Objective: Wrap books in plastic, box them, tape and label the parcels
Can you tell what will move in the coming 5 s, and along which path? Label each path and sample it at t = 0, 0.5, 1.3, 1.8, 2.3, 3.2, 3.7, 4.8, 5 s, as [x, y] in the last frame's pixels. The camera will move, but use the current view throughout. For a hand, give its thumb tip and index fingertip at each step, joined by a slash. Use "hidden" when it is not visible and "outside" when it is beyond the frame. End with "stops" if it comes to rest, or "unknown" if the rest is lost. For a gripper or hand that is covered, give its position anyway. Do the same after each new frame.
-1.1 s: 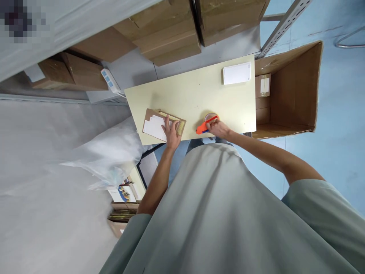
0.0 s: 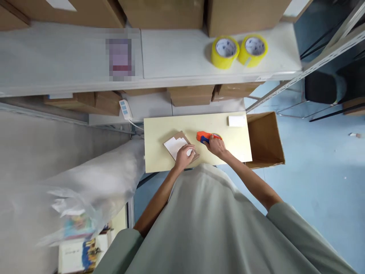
small cardboard parcel box: [180, 148] [173, 156] [182, 150] [182, 151] [188, 146] [196, 141] [208, 137] [211, 134] [211, 134]
orange and blue tape dispenser: [207, 138] [187, 66] [179, 63] stops
left hand: [193, 150]/[197, 150] [174, 89]/[184, 90] [175, 135]/[175, 132] [182, 132]/[179, 133] [176, 145]/[176, 149] [185, 146]/[185, 146] [194, 150]/[194, 146] [227, 124]/[228, 123] [228, 123]/[228, 123]
right hand: [204, 141]/[210, 139] [185, 77]/[191, 70] [200, 136]/[203, 136] [203, 153]/[195, 156] unknown

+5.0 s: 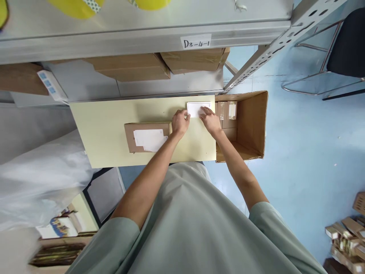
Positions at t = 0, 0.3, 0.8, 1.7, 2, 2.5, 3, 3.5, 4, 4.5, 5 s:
white shipping label: [197, 110] [198, 110] [209, 110] [224, 124] [227, 128] [166, 145] [129, 164] [64, 180] [14, 194] outside outside
left hand: [188, 115]/[190, 113] [191, 111]/[192, 112] [209, 121]/[208, 117] [202, 123]/[209, 109] [211, 127]/[208, 127] [167, 156]/[174, 153] [123, 173]/[141, 165] [72, 189]/[89, 181] [31, 202]/[52, 193] outside/[25, 198] [4, 200]/[25, 195]
right hand: [202, 117]/[198, 119] [201, 117]/[197, 117] [212, 105]/[211, 110] [234, 124]/[231, 128] [232, 127]/[228, 130] [170, 161]/[169, 153] [134, 170]/[138, 153] [79, 185]/[90, 163] [44, 193]/[59, 170] [15, 197]/[56, 163] outside/[23, 193]

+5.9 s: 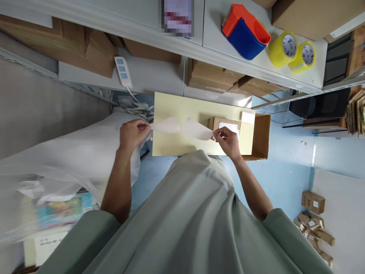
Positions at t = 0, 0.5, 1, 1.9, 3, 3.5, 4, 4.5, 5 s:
white shipping label: [197, 130] [204, 134] [230, 130] [264, 129] [239, 130] [231, 130] stops
label backing paper: [165, 126] [107, 98] hidden hidden hidden hidden hidden hidden hidden
left hand: [147, 127]/[148, 127] [99, 93]/[95, 99] [181, 111]/[179, 109] [247, 125]/[234, 128] [221, 127]/[217, 129] [214, 126]/[213, 127] [215, 126]/[215, 127] [225, 133]/[225, 124] [222, 137]/[221, 125]
right hand: [213, 132]/[214, 136] [211, 132]/[213, 137] [228, 129]/[226, 134] [254, 129]/[247, 132] [237, 129]/[236, 134] [232, 129]/[230, 132] [232, 130]/[232, 132] [227, 131]/[222, 125] [229, 136]/[229, 127]

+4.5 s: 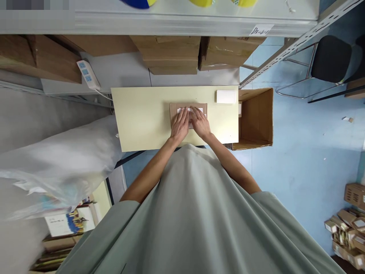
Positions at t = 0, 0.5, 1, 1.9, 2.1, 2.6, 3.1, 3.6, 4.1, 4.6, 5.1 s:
small cardboard parcel box: [189, 115] [189, 115] [189, 115] [189, 115] [189, 115] [189, 115] [189, 118] [212, 127] [213, 130] [214, 144] [237, 166]
left hand: [189, 122]/[191, 110] [186, 127]/[185, 113] [184, 127]/[184, 113] [184, 126]/[185, 113] [185, 130]/[185, 116] [180, 135]/[185, 121] [179, 136]/[176, 129] [196, 127]/[194, 136] [196, 133]/[195, 135] [197, 149]/[197, 148] [221, 169]/[219, 166]
right hand: [193, 119]/[188, 112] [193, 124]/[195, 113] [191, 122]/[191, 111] [187, 124]/[186, 114] [193, 127]/[195, 115] [187, 130]/[189, 117] [202, 131]/[203, 123] [229, 122]/[226, 127] [228, 129]/[227, 132] [228, 141]/[228, 143] [252, 165]/[250, 165]

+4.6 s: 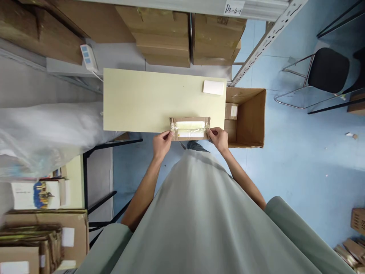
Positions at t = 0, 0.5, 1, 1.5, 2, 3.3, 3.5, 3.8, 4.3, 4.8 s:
small cardboard parcel box: [190, 129] [214, 156] [256, 150] [271, 130] [249, 129] [215, 123] stops
left hand: [173, 132]/[174, 133] [196, 157]/[195, 155] [236, 153]/[235, 155] [258, 136]/[256, 140] [241, 139]/[241, 143] unknown
right hand: [206, 128]/[208, 132] [229, 155]/[229, 157] [268, 150]/[264, 152] [278, 130]/[276, 129] [255, 126]/[253, 128] [216, 124]/[214, 124] unknown

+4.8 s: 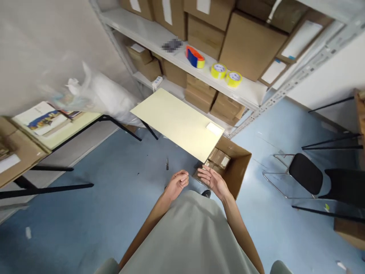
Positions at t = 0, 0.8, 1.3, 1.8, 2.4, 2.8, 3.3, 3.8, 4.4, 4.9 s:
turquoise children's picture book: hidden [64, 103] [64, 103] [64, 103] [63, 104] [59, 104] outside outside [109, 78] [146, 84]
left hand: [188, 176]/[186, 176] [60, 146]/[66, 154] [19, 111]/[29, 122] outside/[4, 113] [47, 106]/[51, 104] [48, 103]/[47, 103] outside outside [98, 76]/[102, 73] [135, 78]/[138, 85]
right hand: [210, 169]/[202, 166] [106, 131]/[106, 136] [59, 94]/[61, 105] [12, 82]/[26, 95] outside/[7, 88] outside/[6, 87] outside outside/[0, 62] [106, 72]/[116, 82] [150, 83]/[154, 90]

